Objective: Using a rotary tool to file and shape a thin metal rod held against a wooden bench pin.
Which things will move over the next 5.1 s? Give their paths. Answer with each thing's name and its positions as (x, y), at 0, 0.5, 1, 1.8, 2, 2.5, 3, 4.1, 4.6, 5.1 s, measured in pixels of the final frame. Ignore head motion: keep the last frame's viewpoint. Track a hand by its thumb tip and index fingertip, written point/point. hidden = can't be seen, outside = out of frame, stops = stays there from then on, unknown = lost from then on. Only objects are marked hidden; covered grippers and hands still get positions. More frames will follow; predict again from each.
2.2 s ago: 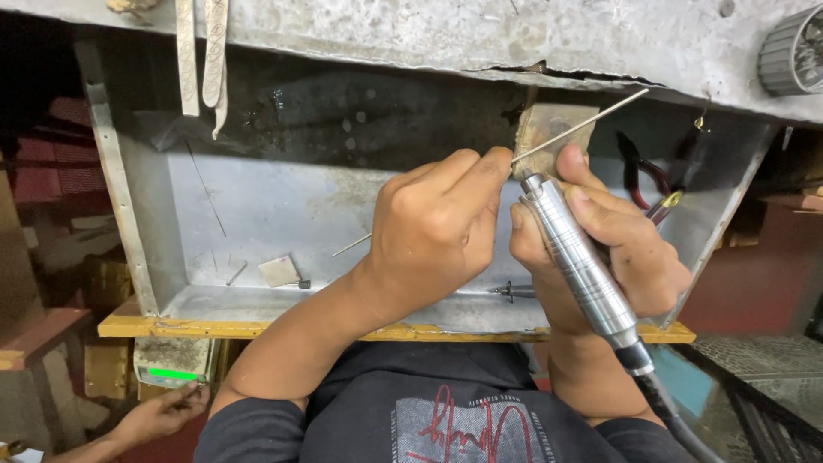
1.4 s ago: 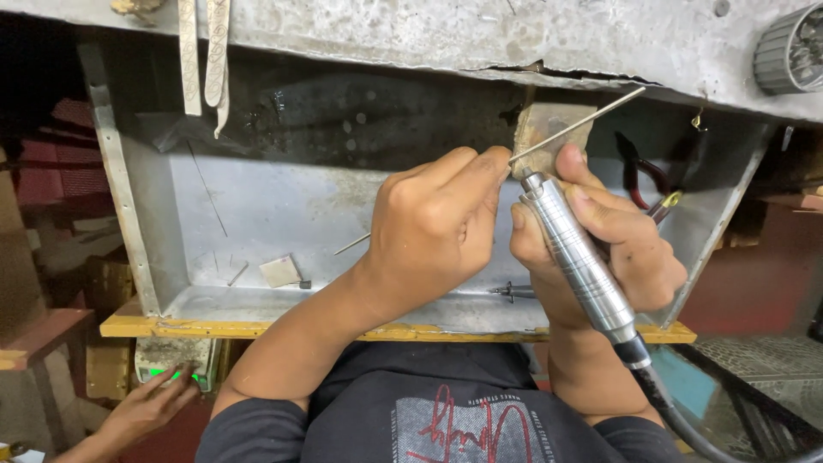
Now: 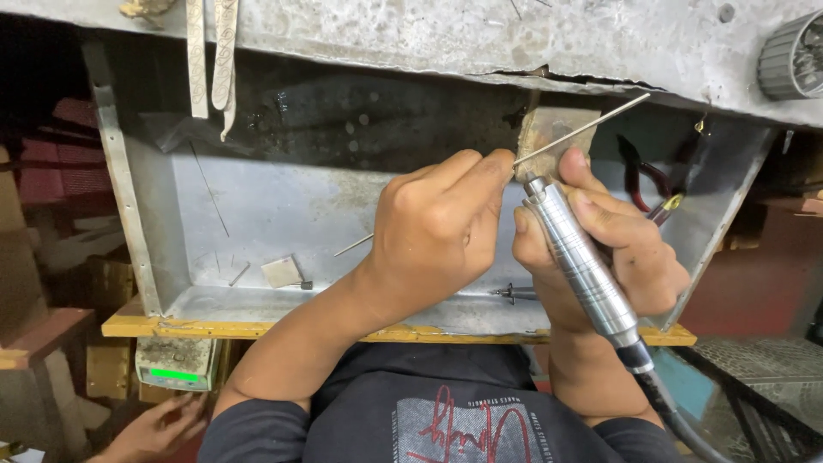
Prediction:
silver rotary tool handpiece: (580, 262) (578, 262) (599, 266) (646, 231) (675, 209) (654, 220) (670, 324) outside outside outside
thin metal rod: (514, 162) (514, 163) (508, 168) (400, 217) (394, 209) (374, 208) hidden (470, 217) (461, 213) (461, 212)
left hand: (481, 178)/(505, 174) (470, 191)/(506, 170) (493, 178)/(503, 179) (410, 217)/(406, 217) (401, 208)/(401, 209) (380, 204)/(387, 191) (552, 310)/(542, 278) (474, 228)/(468, 207) (466, 219)/(458, 199) (466, 217)/(458, 200)
right hand: (539, 182)/(579, 216) (529, 189)/(578, 213) (533, 224)/(589, 210) (605, 168)/(618, 205) (642, 153)/(653, 194) (601, 168)/(625, 196) (625, 286)/(621, 265) outside outside outside

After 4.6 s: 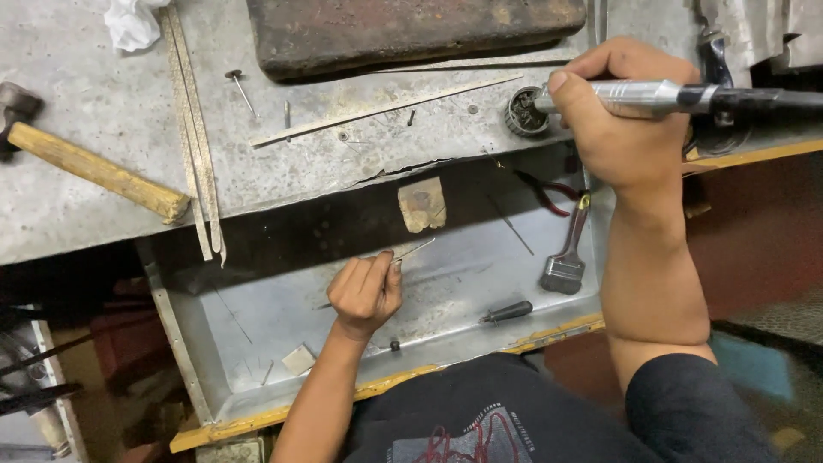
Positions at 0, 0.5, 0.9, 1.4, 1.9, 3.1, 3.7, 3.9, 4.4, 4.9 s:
silver rotary tool handpiece: (617, 96) (616, 97) (635, 122) (488, 283) (456, 276) (448, 272) (461, 271) (458, 271) (462, 270) (485, 270)
thin metal rod: (392, 262) (392, 262) (386, 263) (385, 244) (393, 235) (397, 231) stops
left hand: (394, 265)/(390, 254) (393, 264)/(390, 255) (389, 265)/(390, 255) (391, 243)/(396, 234) (391, 240)/(404, 232) (383, 247)/(394, 243) stops
right hand: (557, 71)/(566, 82) (556, 71)/(565, 83) (574, 86)/(577, 86) (435, 281)/(463, 251) (409, 265)/(435, 244) (410, 261)/(437, 242) (420, 241)/(448, 241) (416, 254)/(444, 242) (426, 228)/(448, 242) (469, 219)/(476, 241)

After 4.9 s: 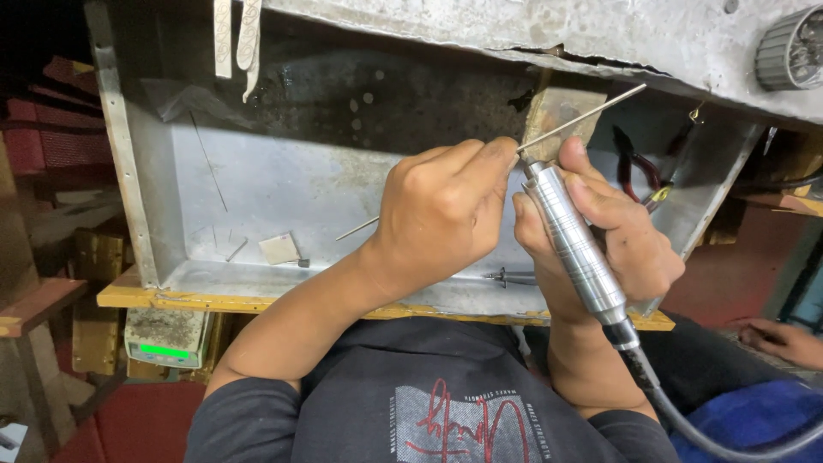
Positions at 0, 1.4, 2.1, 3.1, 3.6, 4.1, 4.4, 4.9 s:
left hand: (484, 166)/(505, 164) (480, 169)/(505, 167) (483, 165)/(502, 168) (488, 161)/(504, 168) (478, 166)/(502, 166) (502, 160)/(505, 180) (503, 157)/(486, 193) (504, 158)/(484, 195)
right hand: (585, 170)/(584, 204) (560, 153)/(578, 197) (575, 149)/(581, 199) (537, 170)/(579, 200) (560, 151)/(578, 194) (530, 184)/(575, 199) (543, 175)/(578, 199) (527, 187)/(578, 198)

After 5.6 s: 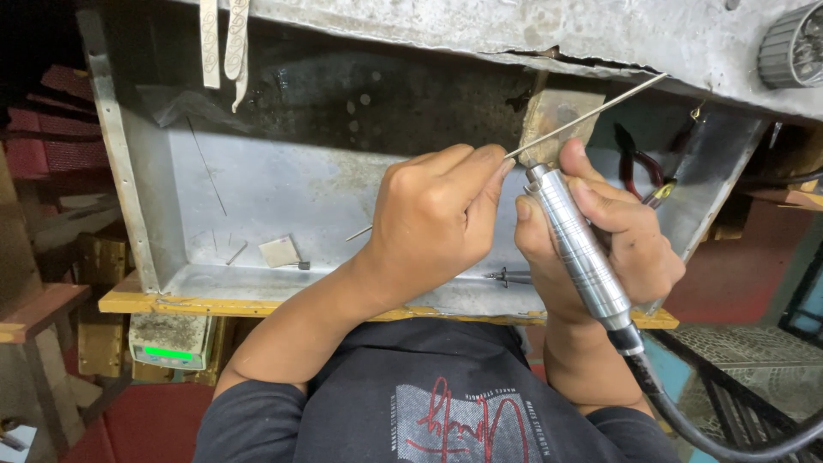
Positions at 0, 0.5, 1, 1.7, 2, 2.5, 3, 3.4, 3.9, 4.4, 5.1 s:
left hand: (499, 163)/(486, 190) (496, 163)/(492, 177) (479, 165)/(488, 186) (486, 167)/(486, 189) (492, 166)/(491, 184) (486, 166)/(491, 181) (477, 164)/(492, 178) (477, 168)/(490, 184) (491, 163)/(492, 181) (483, 164)/(492, 179) (479, 166)/(486, 187)
right hand: (519, 195)/(578, 203) (549, 159)/(576, 202) (539, 162)/(574, 203) (533, 175)/(576, 206) (531, 175)/(574, 205) (535, 168)/(573, 204) (542, 161)/(576, 202) (541, 160)/(576, 203) (539, 168)/(578, 203) (548, 159)/(578, 204) (556, 156)/(576, 204)

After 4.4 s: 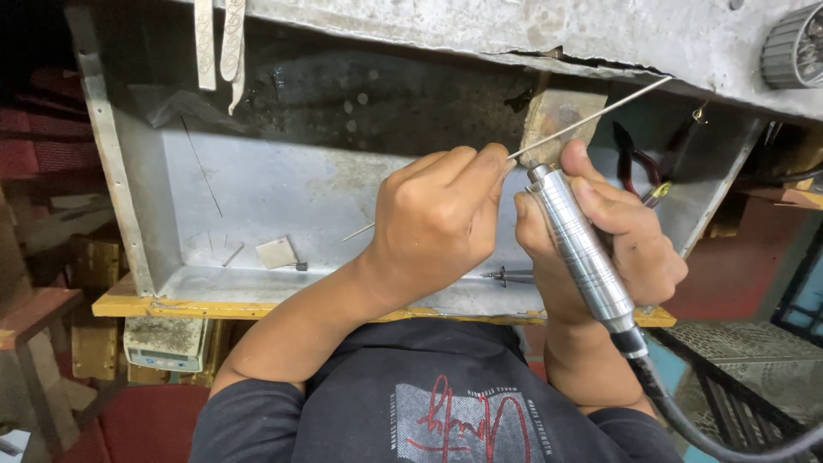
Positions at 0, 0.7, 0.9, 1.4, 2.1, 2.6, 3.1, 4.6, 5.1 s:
silver rotary tool handpiece: (581, 247) (579, 247) (577, 248) (575, 248) (577, 248) (578, 247) (578, 247) (655, 232) (665, 252)
thin metal rod: (511, 157) (513, 155) (512, 156) (512, 157) (512, 157) (513, 155) (513, 155) (365, 198) (353, 190)
left hand: (484, 166)/(493, 181) (480, 167)/(487, 189) (488, 165)/(493, 183) (465, 178)/(488, 187) (487, 167)/(489, 188) (471, 168)/(491, 184) (484, 166)/(488, 188) (363, 203)/(366, 206) (361, 195)/(355, 198)
right hand: (549, 160)/(580, 206) (556, 157)/(578, 206) (557, 160)/(578, 210) (542, 164)/(574, 208) (554, 161)/(578, 207) (547, 158)/(577, 204) (563, 156)/(578, 205) (636, 173)/(638, 208) (644, 202)/(625, 204)

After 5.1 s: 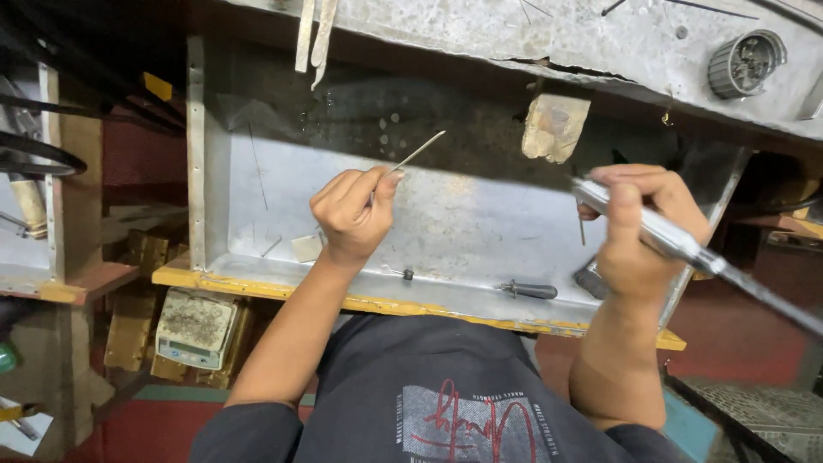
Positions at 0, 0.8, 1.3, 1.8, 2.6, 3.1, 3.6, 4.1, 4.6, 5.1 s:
silver rotary tool handpiece: (643, 221) (651, 242) (620, 234) (623, 240) outside outside outside (821, 195) outside (794, 263)
thin metal rod: (390, 172) (421, 182) (367, 201) (371, 197) (373, 200) (381, 200) (384, 201) (384, 199) (384, 199) (419, 199)
small grey ribbed cup of bits: (745, 64) (745, 64) (745, 64) (745, 64) (745, 64) (745, 64) (745, 64) (772, 53) (813, 29) (813, 29)
left hand: (397, 173)/(390, 182) (431, 182)/(423, 177) (406, 179)/(422, 166) (421, 173)/(412, 170) (428, 172)/(419, 174) (433, 171)/(424, 172) (434, 173)/(426, 175) (434, 178)/(424, 180) (434, 177)/(426, 179) (439, 184)/(444, 182)
right hand: (623, 178)/(610, 186) (628, 214)/(624, 214) (589, 205)/(586, 204) (591, 214)/(587, 213) outside outside outside (801, 137)/(764, 146) (793, 148)/(748, 153) (771, 245)/(764, 211)

